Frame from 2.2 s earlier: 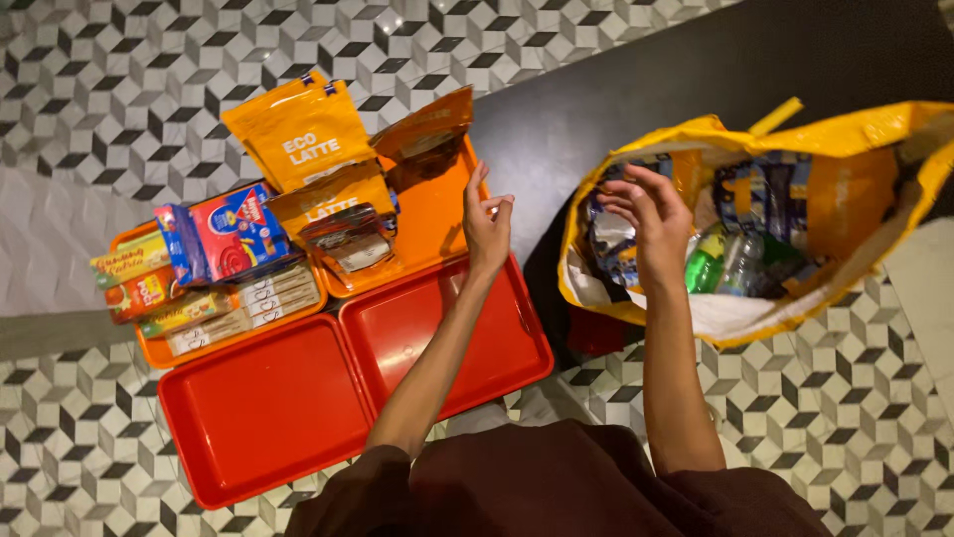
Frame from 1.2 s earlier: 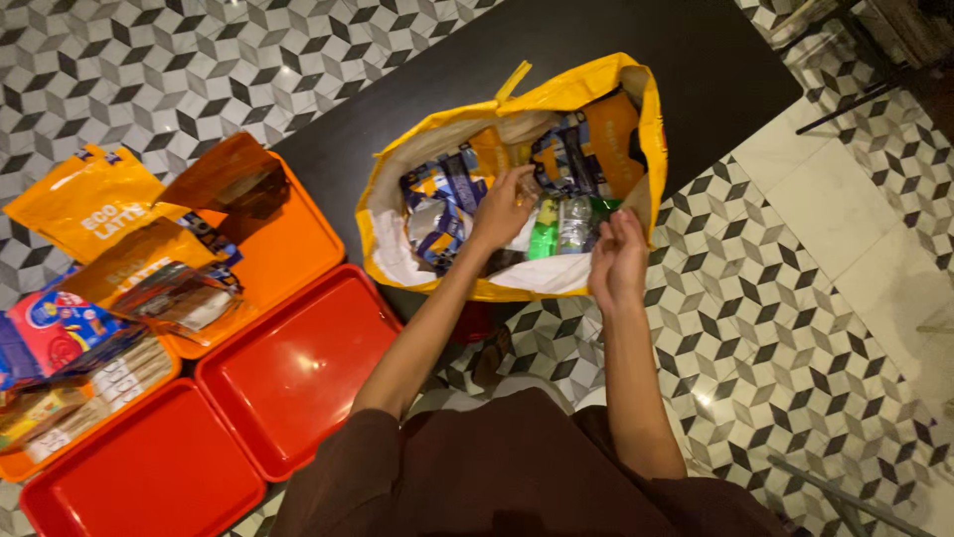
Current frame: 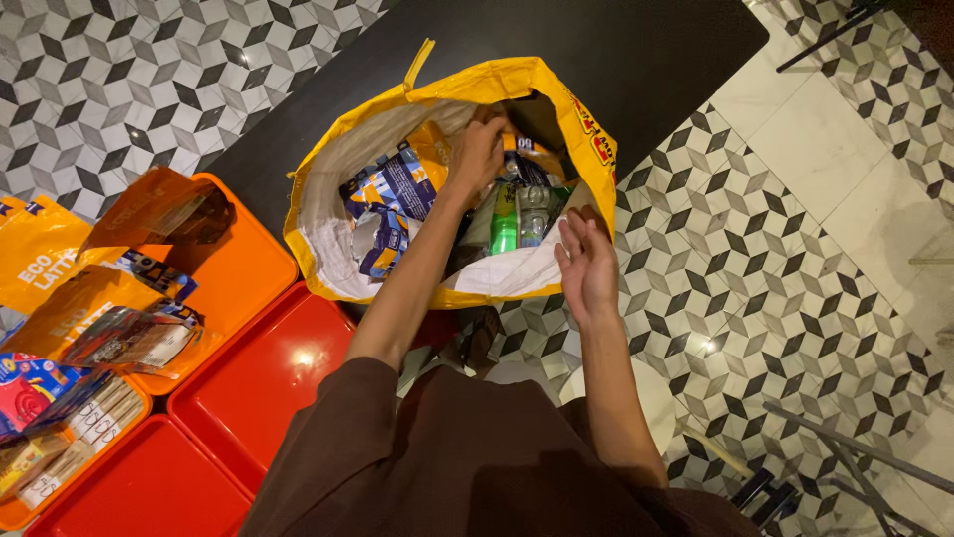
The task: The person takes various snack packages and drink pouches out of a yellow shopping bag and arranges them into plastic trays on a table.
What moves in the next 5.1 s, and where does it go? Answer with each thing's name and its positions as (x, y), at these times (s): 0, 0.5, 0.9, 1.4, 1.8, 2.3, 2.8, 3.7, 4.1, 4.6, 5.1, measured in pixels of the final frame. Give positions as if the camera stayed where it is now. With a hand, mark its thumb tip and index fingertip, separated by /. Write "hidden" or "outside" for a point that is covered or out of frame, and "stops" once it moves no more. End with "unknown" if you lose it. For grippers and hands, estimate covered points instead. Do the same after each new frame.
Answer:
yellow shopping bag: (450, 186) (456, 192) (448, 210) stops
orange Eco Latte matcha pouch: (525, 152) (512, 172) (489, 178) (516, 171) (539, 185) (412, 198) (393, 207) (387, 211) (359, 227) stops
clear and silver foil pouch: hidden hidden hidden hidden hidden hidden (512, 169) (556, 153) (505, 207) (510, 295) (480, 253)
left hand: (498, 143)/(504, 126) (475, 163)/(475, 155) (457, 169)/(453, 178) (502, 242)/(492, 191) (449, 247)/(456, 212) (403, 264)/(395, 237) (389, 264)/(370, 245) (382, 254)/(355, 233) (430, 256)/(378, 218) (483, 313)/(478, 253) (458, 290)/(462, 250)
right hand: (594, 226)/(580, 212) (582, 236)/(580, 215) (450, 288)/(507, 215) (476, 265)/(484, 238) (510, 271)/(510, 234) (454, 242)/(455, 226) (485, 220)/(486, 200) (567, 145)/(570, 129) (553, 175)/(545, 184) (544, 285)/(520, 262) (582, 227)/(585, 208)

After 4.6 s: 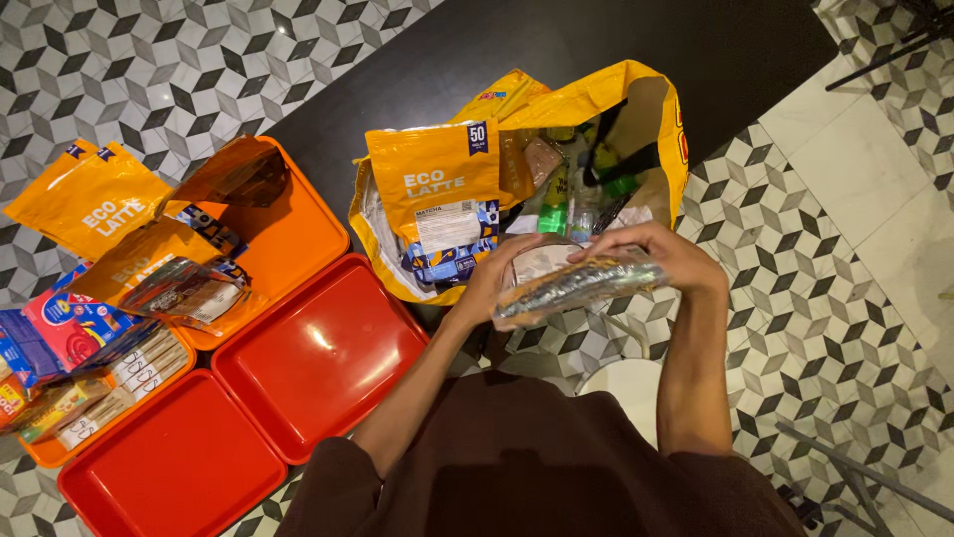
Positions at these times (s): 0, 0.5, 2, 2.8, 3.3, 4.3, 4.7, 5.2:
yellow shopping bag: (522, 182) (522, 182) (525, 196) (513, 197) (510, 199) (557, 183) stops
clear and silver foil pouch: (578, 283) (548, 241) (569, 173) stops
white and beige stick sachet: hidden hidden hidden hidden hidden (511, 238) (444, 280) (342, 346)
left hand: (536, 300)/(536, 241) (517, 276)/(518, 237) (566, 213)/(560, 222) (552, 214)/(556, 213) (541, 209)/(542, 211) (479, 210)/(486, 218) (434, 277)/(433, 265) (351, 382)/(354, 367)
right hand: (605, 277)/(581, 253) (641, 222)/(643, 204) (648, 200)/(664, 175) (639, 220)/(657, 188) (642, 221)/(655, 197) (554, 271)/(547, 264) (476, 319)/(471, 307) (360, 391)/(358, 378)

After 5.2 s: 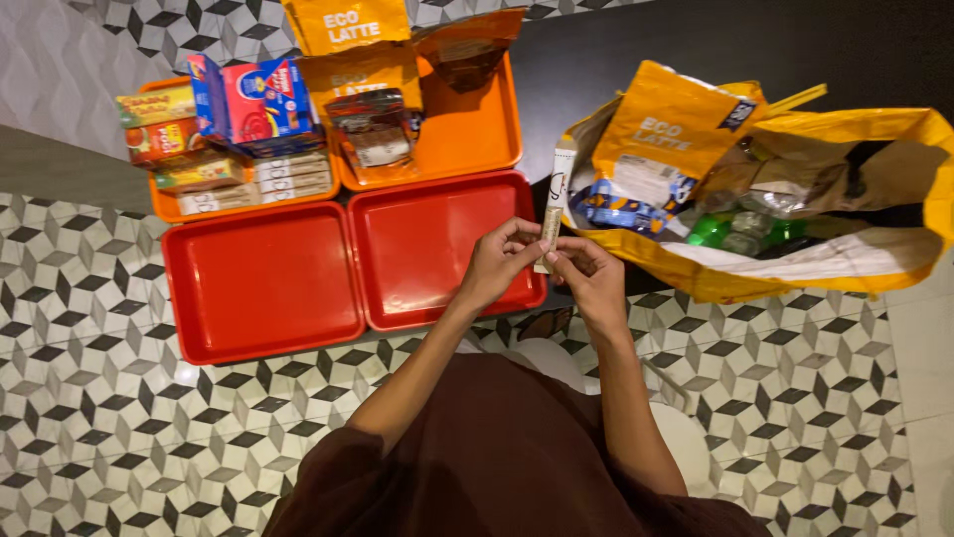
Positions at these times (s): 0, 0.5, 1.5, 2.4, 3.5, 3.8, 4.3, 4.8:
white and beige stick sachet: (555, 209) (460, 242) (385, 261) (277, 239) (281, 228) (275, 217) (269, 205) (300, 197)
left hand: (544, 245)/(544, 236) (448, 277)/(452, 267) (387, 297)/(392, 288) (233, 256)/(232, 241) (239, 227)/(232, 213) (238, 227)/(226, 210) stops
right hand: (551, 255)/(549, 245) (461, 278)/(459, 264) (391, 290)/(390, 279) (278, 261)/(283, 255) (284, 242)/(286, 241) (280, 226)/(283, 223) (277, 206)/(277, 210) (315, 197)/(313, 198)

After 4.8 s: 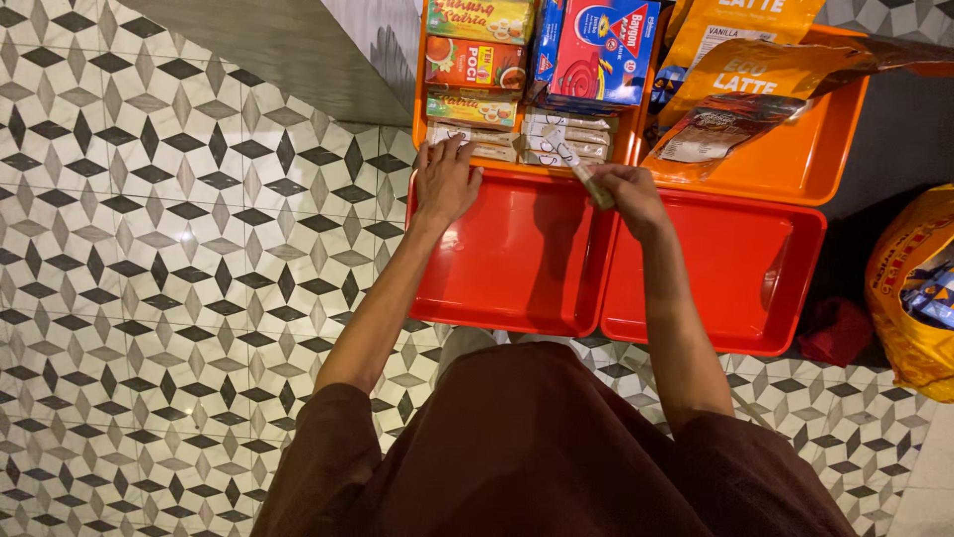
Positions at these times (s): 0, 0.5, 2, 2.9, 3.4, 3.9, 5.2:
white and beige stick sachet: (575, 166) (577, 150) (481, 149) (480, 151) (480, 149) (476, 149) (472, 151)
left hand: (476, 171)/(471, 141) (481, 171)/(474, 145) (438, 148)/(433, 129) (485, 181)/(478, 155) (485, 181)/(480, 153) (482, 183)/(472, 149) (477, 183)/(471, 148)
right hand: (601, 176)/(590, 172) (626, 150)/(623, 143) (531, 154)/(535, 148) (535, 158)/(531, 151) (537, 168)/(532, 154) (505, 180)/(500, 160) (514, 182)/(505, 156)

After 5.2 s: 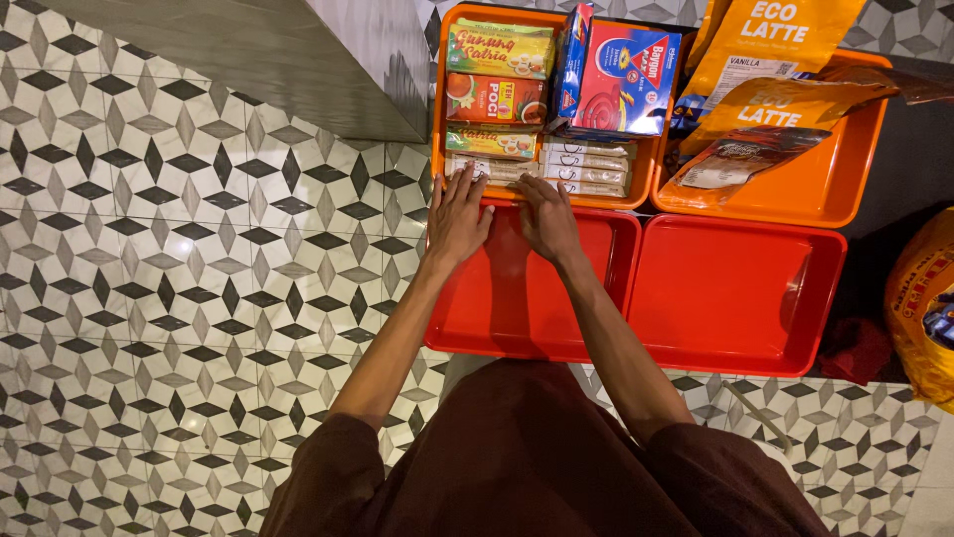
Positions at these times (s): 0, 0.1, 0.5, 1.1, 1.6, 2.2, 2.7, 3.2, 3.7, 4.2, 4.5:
left hand: (489, 210)/(482, 175) (488, 209)/(483, 175) (496, 232)/(492, 196) (555, 341)/(562, 308) (687, 393)/(701, 363) (778, 452)/(794, 424) (793, 444)/(811, 418) (902, 385)/(929, 353) (930, 347)/(947, 273) (915, 378)/outside (932, 399)/outside
right hand: (526, 208)/(516, 183) (527, 209)/(518, 183) (550, 246)/(545, 221) (633, 355)/(640, 330) (789, 456)/(807, 434) (856, 515)/(880, 500) (863, 515)/(884, 498) outside outside outside (947, 452)/(942, 436)

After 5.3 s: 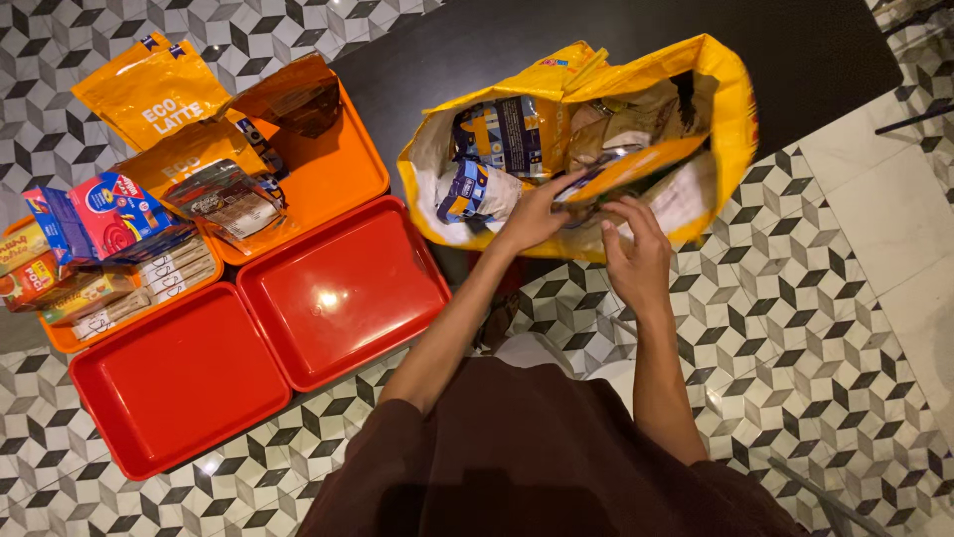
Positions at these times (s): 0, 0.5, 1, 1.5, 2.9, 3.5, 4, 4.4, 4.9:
orange Eco Latte matcha pouch: (623, 172) (562, 161) (562, 161) (621, 153) (607, 195) stops
orange pouch with blue patterned base: (477, 194) (486, 191) (499, 192) (512, 205) (594, 190) (655, 158) (646, 153) (645, 158) (640, 177)
orange pouch with blue patterned base: (510, 134) (510, 134) (510, 134) (510, 134) (510, 134) (510, 134) (511, 145) (508, 129) (444, 133)
left hand: (564, 217)/(579, 173) (486, 205)/(450, 168) (503, 206)/(468, 173) (580, 223)/(561, 188) (503, 200)/(506, 199) (479, 183)/(466, 200) (469, 188)/(460, 191) (471, 173)/(467, 176) (479, 182)/(475, 192)
right hand: (606, 225)/(605, 205) (579, 248)/(580, 227) (567, 246)/(567, 227) (550, 190)/(546, 169) (643, 198)/(662, 156) (648, 167)/(689, 151) (632, 176)/(684, 148) (628, 178)/(677, 148) (536, 247)/(548, 189)

